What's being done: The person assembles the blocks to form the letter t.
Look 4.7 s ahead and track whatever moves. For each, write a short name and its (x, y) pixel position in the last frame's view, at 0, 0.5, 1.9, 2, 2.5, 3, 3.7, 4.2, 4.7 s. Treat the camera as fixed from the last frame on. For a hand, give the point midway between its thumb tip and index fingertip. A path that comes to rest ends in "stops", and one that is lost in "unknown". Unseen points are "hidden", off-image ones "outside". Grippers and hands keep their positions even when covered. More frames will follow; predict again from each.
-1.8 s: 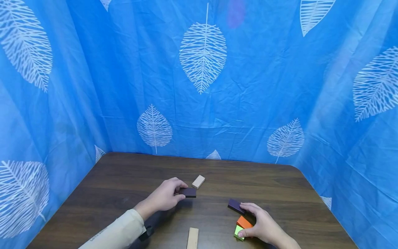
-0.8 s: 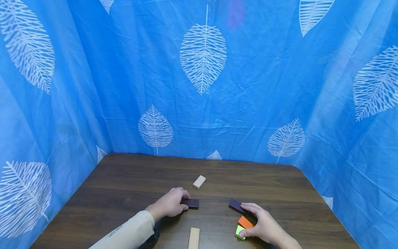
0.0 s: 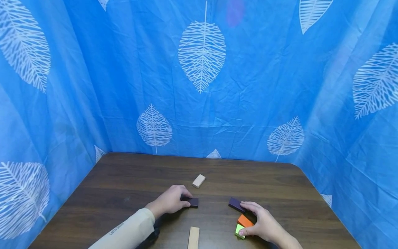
dark purple rectangular block: (237, 205) (237, 205) (238, 205) (237, 204) (232, 198) (214, 201) (206, 204) stops
right hand: (240, 218) (240, 217) (240, 209) (240, 208) (233, 202) (216, 204) (208, 207) stops

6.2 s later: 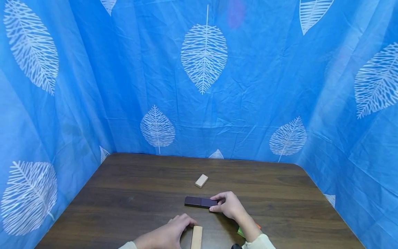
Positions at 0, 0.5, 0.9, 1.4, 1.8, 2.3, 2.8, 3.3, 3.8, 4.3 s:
long plain wooden block: (197, 239) (198, 239) (197, 229) (200, 222) stops
left hand: (196, 241) (199, 241) (198, 231) (201, 224) (201, 223) (201, 221) (200, 220) (201, 210) (202, 211) (197, 184)

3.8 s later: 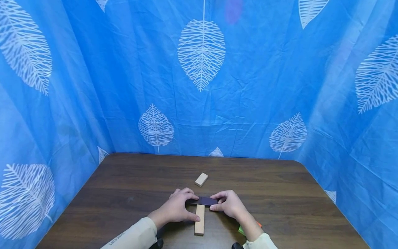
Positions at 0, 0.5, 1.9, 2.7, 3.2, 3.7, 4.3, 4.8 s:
short plain wooden block: (201, 179) (201, 179) (199, 181) (203, 189) stops
left hand: (202, 210) (197, 183) (202, 181) (205, 190) (204, 191) stops

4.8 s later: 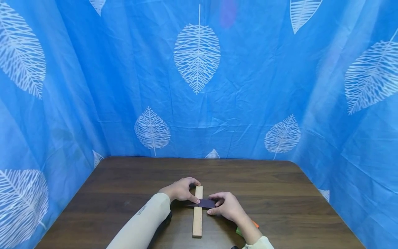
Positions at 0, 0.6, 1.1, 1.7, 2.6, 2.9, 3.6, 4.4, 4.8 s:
lime green cube: (239, 231) (239, 231) (239, 231) (242, 231) (231, 232) (220, 238) (200, 245) stops
right hand: (209, 207) (232, 215) (243, 234) (243, 238) (231, 237) (222, 241) (203, 247) stops

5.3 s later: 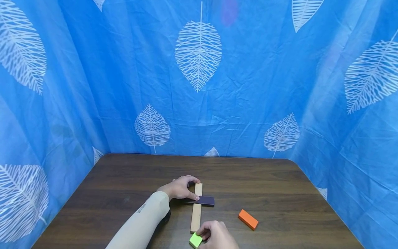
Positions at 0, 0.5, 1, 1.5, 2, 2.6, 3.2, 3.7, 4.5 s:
right hand: (198, 244) (200, 244) (201, 244) (201, 244) (202, 242) (232, 219) (248, 223) (249, 224) (242, 224)

